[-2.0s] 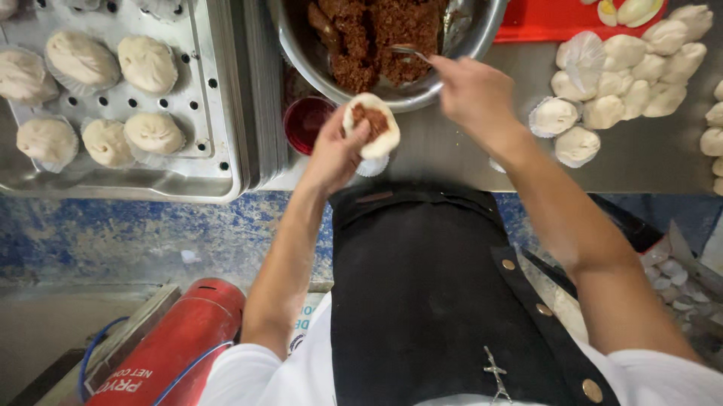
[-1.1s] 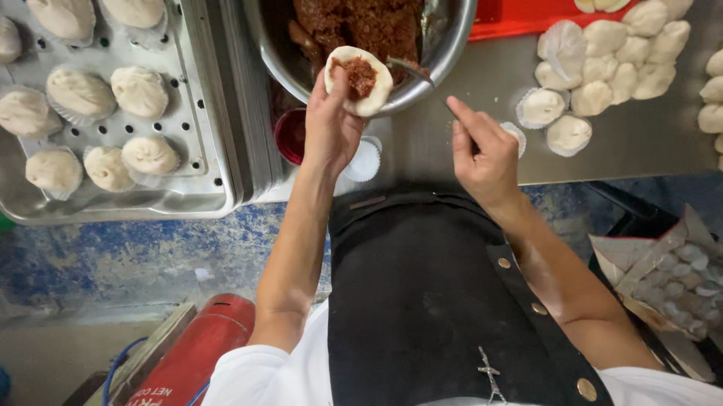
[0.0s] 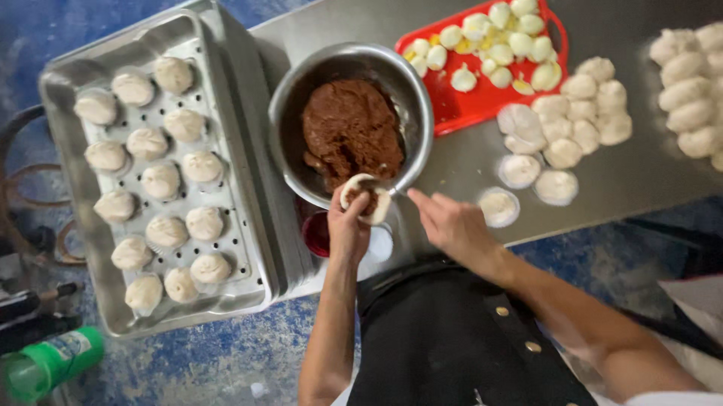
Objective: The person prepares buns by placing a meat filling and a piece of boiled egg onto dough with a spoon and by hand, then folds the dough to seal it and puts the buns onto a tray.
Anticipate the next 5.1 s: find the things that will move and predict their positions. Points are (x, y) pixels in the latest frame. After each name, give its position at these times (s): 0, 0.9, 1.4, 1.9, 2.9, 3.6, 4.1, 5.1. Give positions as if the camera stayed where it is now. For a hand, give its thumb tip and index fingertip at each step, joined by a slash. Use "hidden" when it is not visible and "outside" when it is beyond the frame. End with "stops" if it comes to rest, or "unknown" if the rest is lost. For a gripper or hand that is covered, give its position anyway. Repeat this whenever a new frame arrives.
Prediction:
metal spoon: (390, 191) (410, 175) stops
white dough bun with meat filling: (365, 200) (452, 333) (419, 244) (417, 228) (422, 224) (431, 215) (436, 218) (398, 212)
boiled egg half with round yolk: (463, 79) (478, 92) (457, 182) (446, 210) (452, 208) (444, 209) (437, 212) (441, 216)
left hand: (364, 195)/(359, 182) (443, 342)/(439, 296) (414, 241)/(417, 226) (412, 223)/(416, 210) (423, 220)/(421, 210) (424, 207)/(431, 197) (433, 210)/(439, 197) (389, 209)/(392, 193)
right hand: (423, 211)/(413, 191) (472, 104)/(479, 79) (448, 196)/(455, 174) (439, 221)/(443, 201) (451, 209)/(453, 195) (452, 217)/(448, 199) (448, 219)/(446, 209) (472, 158)/(461, 154)

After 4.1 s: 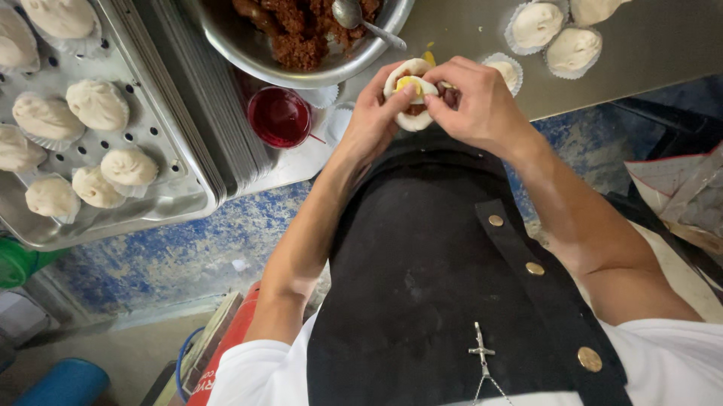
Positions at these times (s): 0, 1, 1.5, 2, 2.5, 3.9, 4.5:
metal spoon: (367, 25) (367, 25) (359, 30) (328, 42) (349, 39) (378, 4) (378, 4)
white dough bun with meat filling: (411, 96) (361, 90) (351, 98) (328, 84) (336, 67) (342, 86) (372, 94)
boiled egg wedge: (428, 58) (428, 58) (428, 58) (428, 58) (428, 58) (428, 58) (448, 62)
left hand: (407, 85)/(416, 64) (348, 86)/(352, 61) (341, 94)/(342, 71) (314, 82)/(320, 60) (324, 65)/(330, 42) (347, 98)/(335, 62) (368, 99)/(366, 67)
right hand: (428, 97)/(426, 82) outside (392, 38)/(399, 16) (401, 53)/(401, 43) (421, 65)/(408, 46) outside (444, 65)/(443, 44)

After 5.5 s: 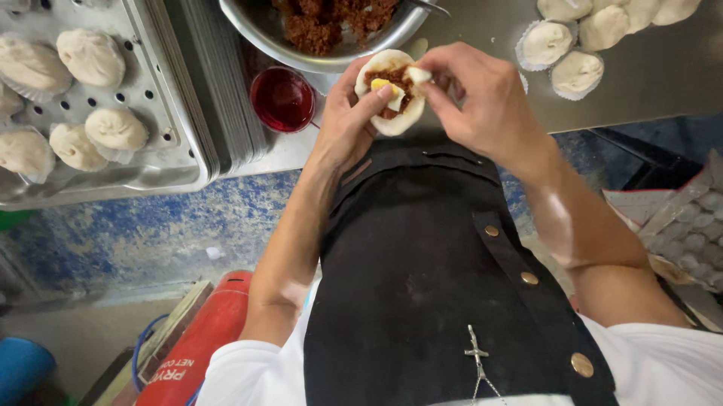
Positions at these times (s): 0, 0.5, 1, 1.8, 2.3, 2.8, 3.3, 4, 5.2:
white dough bun with meat filling: (390, 91) (380, 45) (388, 60) (402, 79) (405, 93) (396, 69) (399, 67) (377, 79) (379, 91)
boiled egg wedge: (387, 92) (380, 54) (384, 75) (388, 78) hidden hidden hidden hidden hidden
left hand: (387, 90)/(389, 59) (382, 58)/(354, 24) (391, 82)/(375, 35) (406, 80)/(410, 39) (394, 111)/(412, 47) (376, 58)/(394, 18) (351, 55)/outside (328, 89)/(390, 34) (330, 48)/(398, 58)
right hand: (420, 85)/(420, 65) (401, 89)/(418, 48) (419, 62)/(426, 40) (423, 87)/(422, 57) (412, 111)/(409, 87) (405, 78)/(408, 52) (395, 79)/(402, 51) (406, 79)/(400, 59) (390, 83)/(401, 64)

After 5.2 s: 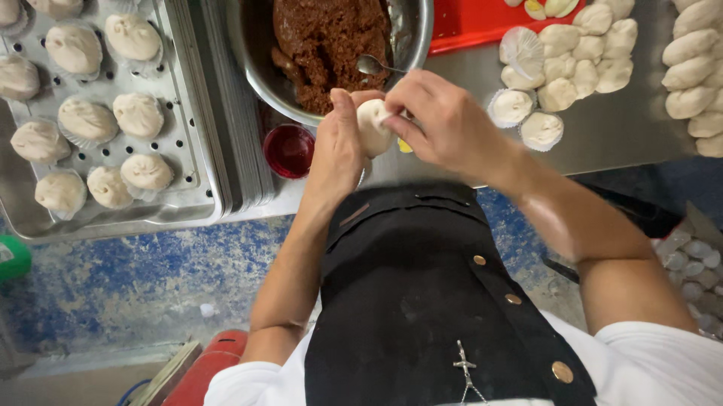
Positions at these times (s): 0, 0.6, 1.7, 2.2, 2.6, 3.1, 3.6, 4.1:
white dough bun with meat filling: (375, 126) (373, 121) (332, 174) (463, 191) outside hidden hidden hidden
white paper bun liner: hidden (384, 145) (339, 183) (443, 177) (697, 194) hidden hidden hidden
left hand: (337, 91)/(390, 103) (344, 86)/(383, 103) (301, 147)/(334, 147) (326, 159)/(338, 133) (302, 159)/(295, 131) outside outside outside
right hand: (385, 120)/(393, 105) (385, 129)/(385, 112) (341, 178)/(329, 159) (444, 170)/(451, 149) (655, 172)/(695, 136) outside outside outside

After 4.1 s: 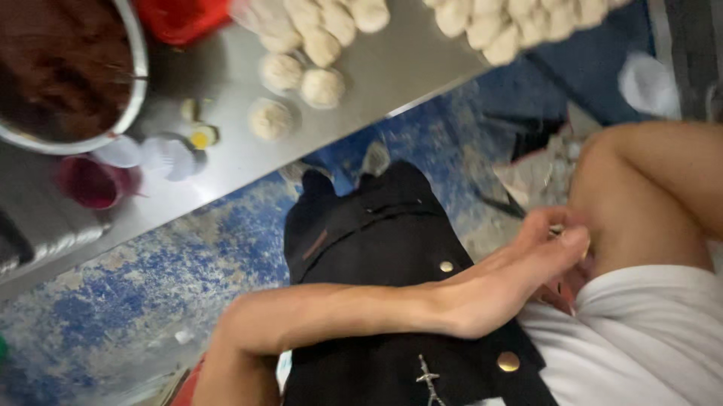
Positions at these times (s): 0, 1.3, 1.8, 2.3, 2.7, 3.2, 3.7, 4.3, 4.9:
metal spoon: (127, 76) (127, 76) (127, 76) (127, 76) (127, 76) (127, 76) (185, 65) (208, 31) (225, 81)
white dough bun with meat filling: hidden (386, 30) (410, 35) stops
white dough piece: (322, 47) (322, 47) (322, 27) (277, 89) (124, 120) (111, 131) (159, 146) (208, 124) (215, 106)
white paper bun liner: hidden (381, 34) (420, 38) stops
left hand: (570, 238)/(579, 227) (368, 184)/(431, 187) (151, 171)/(241, 164) (217, 60)/(256, 50) (117, 70)/(159, 10) (26, 102)/(49, 49) (195, 157)/(194, 142) (228, 118)/(240, 113) (243, 101)/(250, 100)
right hand: (588, 145)/(605, 117) (377, 50)/(390, 9) (307, 64)/(309, 42) (308, 77)/(307, 64) (112, 54)/outside (140, 122)/(128, 98) (188, 73)/(186, 59) (222, 42)/(209, 34) (228, 74)/(225, 75)

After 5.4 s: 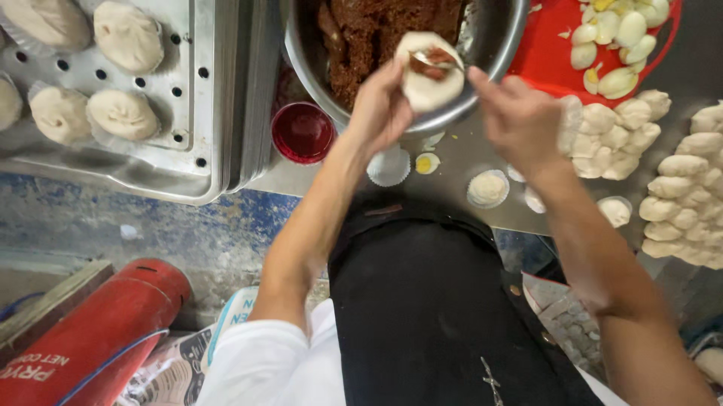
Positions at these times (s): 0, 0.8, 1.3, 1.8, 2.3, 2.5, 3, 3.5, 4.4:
metal spoon: (443, 64) (446, 90) (410, 154) (433, 129) (457, 128) (444, 103) (407, 110) (417, 143) hidden
white dough piece: (429, 71) (352, 114) (378, 151) (387, 135) (365, 123) (364, 137) (357, 154) (358, 120) (368, 139)
left hand: (398, 59)/(422, 54) (352, 114)/(350, 92) (362, 148)/(369, 125) (386, 141)/(381, 112) (365, 122)/(358, 100) (369, 135)/(362, 118) (352, 151)/(351, 136) (346, 116)/(352, 98) (358, 131)/(364, 116)
right hand: (485, 97)/(472, 71) (472, 117)/(465, 97) (431, 182)/(423, 161) (466, 169)/(454, 147) (478, 166)/(474, 139) (462, 140)/(457, 118) (428, 124)/(417, 111) (440, 179)/(434, 153) (482, 88)/(478, 86)

